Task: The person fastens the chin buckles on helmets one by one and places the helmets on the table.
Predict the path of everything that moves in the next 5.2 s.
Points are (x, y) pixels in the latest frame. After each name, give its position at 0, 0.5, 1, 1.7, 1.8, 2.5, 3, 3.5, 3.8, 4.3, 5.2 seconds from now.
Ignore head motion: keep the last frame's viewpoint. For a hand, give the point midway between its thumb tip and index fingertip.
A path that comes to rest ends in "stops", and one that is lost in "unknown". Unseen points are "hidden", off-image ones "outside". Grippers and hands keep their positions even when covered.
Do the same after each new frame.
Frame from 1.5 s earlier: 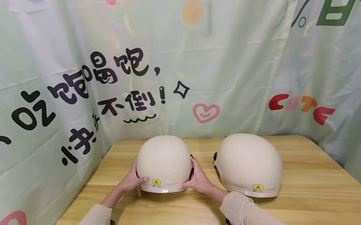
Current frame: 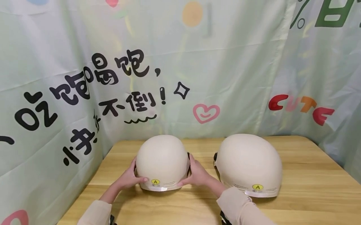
cream helmet with red chin buckle: (249, 165) (249, 165) (249, 165) (249, 165) (249, 165) (249, 165) (249, 165) (249, 165) (249, 166) (246, 162) (247, 148)
left hand: (145, 167) (142, 160) (153, 154) (191, 160) (195, 162) (218, 174) (227, 175) (230, 175) (230, 176) (227, 171) (227, 150)
right hand: (186, 168) (199, 156) (218, 154) (258, 152) (263, 151) (288, 168) (281, 174) (280, 175) (280, 175) (279, 174) (282, 152)

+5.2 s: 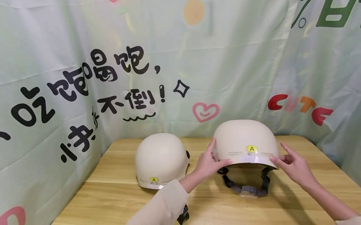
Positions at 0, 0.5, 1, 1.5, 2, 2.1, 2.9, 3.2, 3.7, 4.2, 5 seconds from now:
cream helmet with red chin buckle: (246, 147) (245, 141) (246, 144) (244, 146) (245, 147) (244, 147) (242, 145) (242, 145) (238, 151) (238, 150) (234, 149)
left hand: (226, 149) (226, 143) (225, 138) (224, 142) (226, 145) (225, 146) (212, 138) (210, 136) (209, 136) (208, 135) (211, 144)
right hand: (281, 151) (279, 144) (281, 142) (280, 142) (288, 147) (283, 150) (273, 146) (268, 147) (266, 146) (267, 142) (264, 142)

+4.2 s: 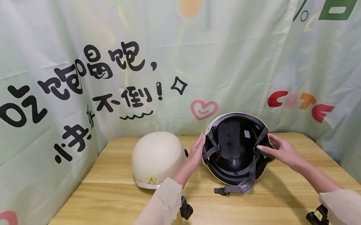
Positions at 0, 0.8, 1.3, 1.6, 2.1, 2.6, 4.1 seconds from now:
cream helmet with red chin buckle: (237, 149) (233, 148) (233, 149) (233, 150) (235, 152) (239, 157) (235, 163)
left hand: (206, 134) (210, 142) (210, 147) (209, 148) (210, 142) (221, 152) (225, 173)
right hand: (267, 140) (263, 140) (264, 141) (264, 146) (265, 148) (267, 141) (252, 135)

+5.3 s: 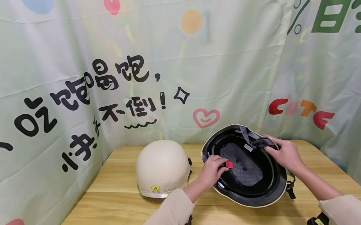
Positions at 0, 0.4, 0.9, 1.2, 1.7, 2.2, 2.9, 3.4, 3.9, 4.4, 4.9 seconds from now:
cream helmet with red chin buckle: (245, 166) (245, 163) (243, 161) (240, 160) (236, 160) stops
left hand: (232, 165) (232, 159) (228, 153) (226, 151) (219, 151) stops
right hand: (270, 142) (275, 148) (275, 153) (272, 153) (270, 159) (287, 179) (290, 203) (284, 202) (284, 203) (288, 200) (288, 193)

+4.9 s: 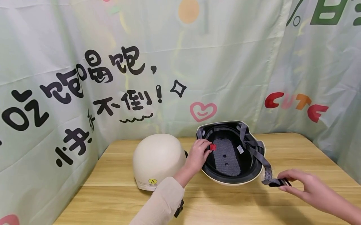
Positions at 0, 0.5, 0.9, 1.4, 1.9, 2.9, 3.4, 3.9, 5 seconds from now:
right hand: (283, 186) (271, 176) (258, 155) (238, 153) (233, 150) (230, 144) (228, 142) (227, 148) (228, 151)

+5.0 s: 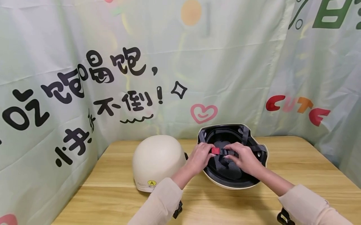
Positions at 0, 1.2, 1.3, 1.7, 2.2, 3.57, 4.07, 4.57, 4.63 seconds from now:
left hand: (218, 152) (219, 151) (218, 150) (218, 150) (210, 135) (200, 132) (204, 132) (202, 135) (201, 135)
right hand: (228, 154) (228, 154) (230, 152) (235, 149) (249, 133) unknown

